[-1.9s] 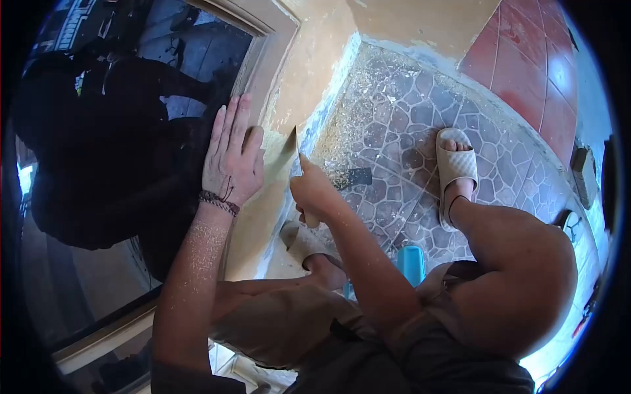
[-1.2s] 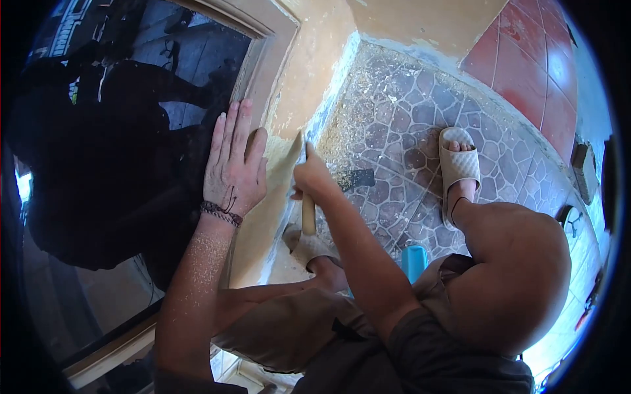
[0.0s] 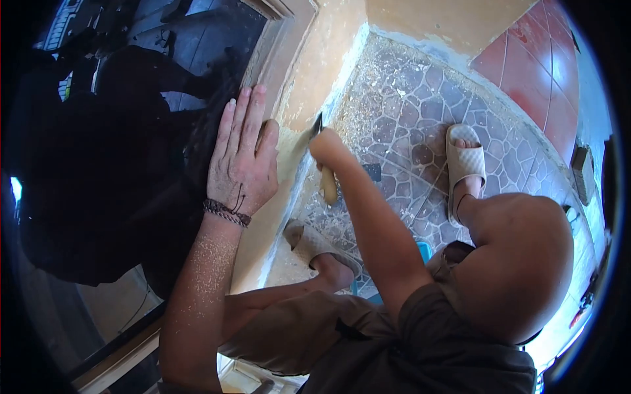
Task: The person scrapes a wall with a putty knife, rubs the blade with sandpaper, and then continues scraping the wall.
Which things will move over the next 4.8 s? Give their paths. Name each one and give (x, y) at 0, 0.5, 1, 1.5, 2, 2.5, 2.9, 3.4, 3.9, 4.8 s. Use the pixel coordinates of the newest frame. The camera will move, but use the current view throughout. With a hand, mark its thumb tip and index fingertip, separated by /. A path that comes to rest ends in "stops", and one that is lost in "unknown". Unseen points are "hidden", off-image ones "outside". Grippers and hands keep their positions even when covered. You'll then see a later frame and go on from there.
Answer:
putty knife with wooden handle: (324, 158) (323, 160) (328, 153) (328, 147) (331, 182) (319, 168) (321, 161) (322, 162) (329, 153) (301, 175)
left hand: (270, 153)/(271, 124) (268, 152)/(270, 123) (268, 151)/(270, 122) (269, 152)/(272, 123) (268, 150)/(268, 122) (275, 158)/(285, 130) (274, 159)/(281, 135) (278, 160)/(276, 133) stops
right hand: (316, 144)/(311, 148) (315, 145)/(313, 153) (321, 138)/(317, 138) (316, 138)/(317, 142) (321, 166)/(319, 167) (317, 180)/(318, 162) (318, 168)/(315, 165) (316, 171)/(314, 169) (323, 168)/(325, 167) (298, 191)/(299, 190)

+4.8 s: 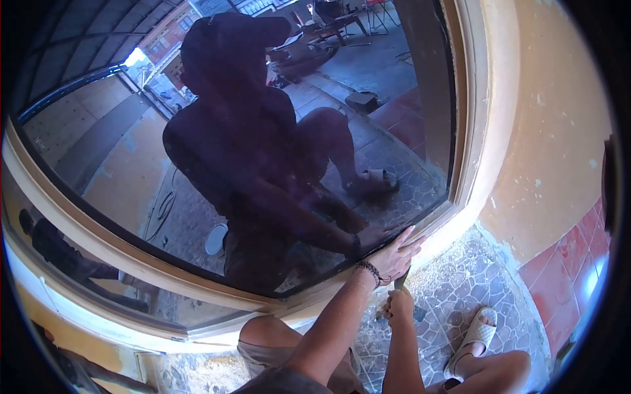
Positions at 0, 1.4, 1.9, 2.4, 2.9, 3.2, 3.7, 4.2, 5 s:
putty knife with wooden handle: (399, 285) (419, 283) (427, 278) (430, 274) (436, 273) (412, 286) (418, 285) (419, 282) (400, 287)
right hand: (391, 292)/(392, 292) (419, 294)/(415, 288) (425, 289)/(420, 285) (430, 283)/(427, 273) (430, 285)/(426, 282) (408, 295)/(404, 290) (415, 296)/(410, 294) (414, 292)/(411, 290) (393, 309)/(396, 298)

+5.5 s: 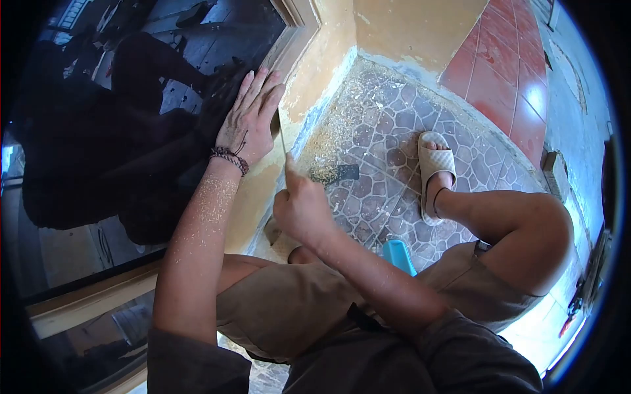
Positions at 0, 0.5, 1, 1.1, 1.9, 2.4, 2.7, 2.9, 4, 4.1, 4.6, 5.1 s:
putty knife with wooden handle: (287, 155) (288, 147) (297, 132) (284, 146) (290, 141) (294, 133) (293, 139) (292, 141) (284, 142) (284, 142) (283, 141) (281, 173)
left hand: (267, 114)/(282, 86) (263, 113)/(280, 83) (262, 111)/(280, 80) (262, 111)/(281, 79) (263, 110)/(281, 82) (263, 111)/(280, 83) (264, 112)/(280, 86) (266, 112)/(276, 100) (266, 112)/(269, 112) (268, 112)/(270, 111) (267, 112)/(268, 113) (267, 111)/(273, 102)
right hand: (289, 195)/(291, 160) (278, 182)/(290, 152) (290, 143)/(298, 135) (277, 162)/(286, 142) (287, 154)/(293, 140) (289, 151)/(293, 134) (288, 148)/(291, 139) (289, 156)/(291, 145) (281, 156)/(279, 145) (280, 156)/(277, 145) (277, 157)/(281, 141) (276, 167)/(284, 169)

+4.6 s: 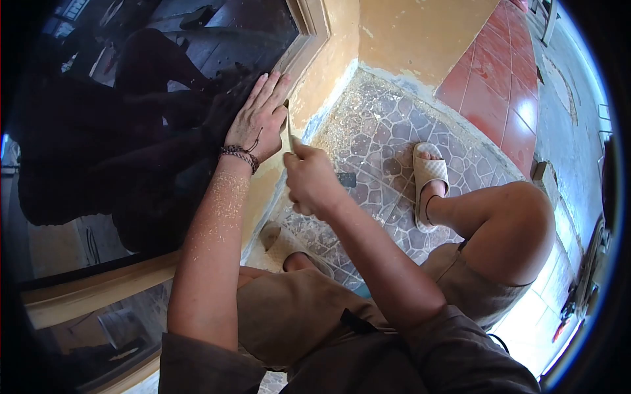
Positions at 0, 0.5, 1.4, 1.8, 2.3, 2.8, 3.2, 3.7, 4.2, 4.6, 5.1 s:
putty knife with wooden handle: (292, 144) (283, 177) (348, 157) (363, 154) (339, 189) (296, 159) (310, 179) (291, 172) (302, 157) (297, 170) (309, 157)
left hand: (277, 116)/(277, 116) (277, 114)/(283, 106) (278, 117)/(281, 108) (281, 115)/(286, 99) (284, 122)/(290, 102) (281, 126)/(293, 97) (280, 130)/(293, 98) (281, 130)/(294, 103) (282, 130)/(293, 106) (282, 125)/(293, 101) (285, 123)/(294, 105)
right hand: (286, 159)/(288, 144) (278, 171)/(286, 173) (339, 169)/(350, 165) (359, 152)/(365, 160) (323, 199)/(331, 206) (278, 175)/(282, 183) (289, 187)/(289, 197) (273, 185)/(279, 193) (303, 168)/(295, 182) (301, 176)/(295, 191) (311, 159)/(305, 178)

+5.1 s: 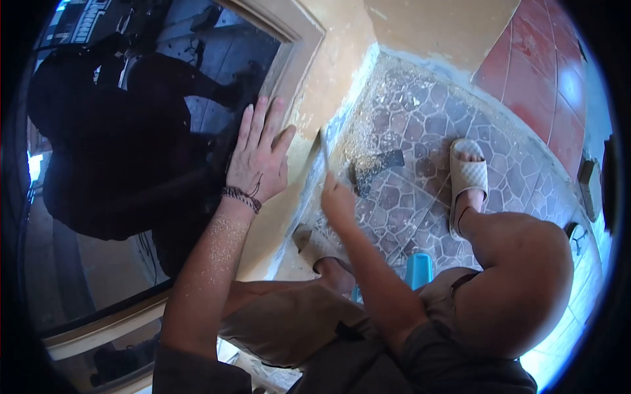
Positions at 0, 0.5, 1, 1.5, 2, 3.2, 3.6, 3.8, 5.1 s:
putty knife with wooden handle: (327, 169) (328, 173) (317, 171) (321, 167) (319, 171) (315, 175) (321, 179) (315, 185) (316, 186)
right hand: (327, 175)/(325, 190) (327, 175)/(321, 191) (315, 160)/(309, 168) (318, 158)/(311, 171) (316, 159)/(314, 166) (303, 169)/(304, 169) (311, 166)/(317, 160) (307, 169)/(314, 162) (304, 171)/(311, 161)

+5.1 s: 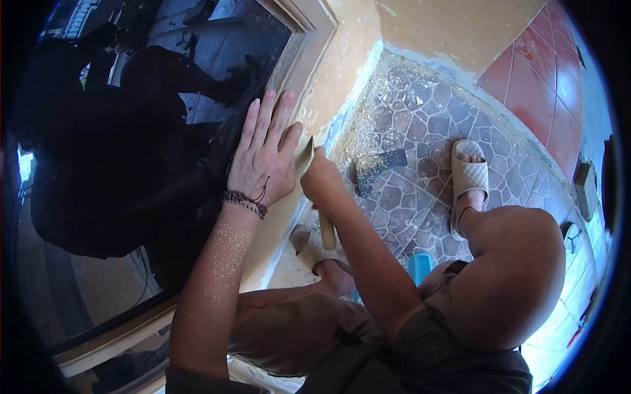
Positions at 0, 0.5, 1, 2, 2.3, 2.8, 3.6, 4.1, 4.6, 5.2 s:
putty knife with wooden handle: (320, 187) (352, 185) (402, 180) outside (220, 334) (190, 305) (233, 333) (213, 326) (234, 344) (230, 339)
dark sandpaper sheet: (377, 164) (377, 164) (377, 164) (317, 217) (304, 219) (300, 227) (311, 227) (326, 243) stops
left hand: (286, 154)/(297, 124) (287, 155)/(297, 126) (284, 150)/(289, 131) (240, 347)/(228, 297) (220, 352)/(203, 306) (205, 362)/(176, 276) (233, 367)/(201, 280) (236, 372)/(205, 290) (229, 376)/(204, 298) (228, 378)/(212, 296)
right hand: (309, 172)/(315, 161) (349, 162)/(357, 151) (387, 151)/(413, 137) outside/(262, 379) (202, 367)/(215, 265) (208, 328)/(180, 279) (235, 346)/(221, 306) (217, 339)/(196, 291) (239, 352)/(217, 319) (222, 343)/(215, 305)

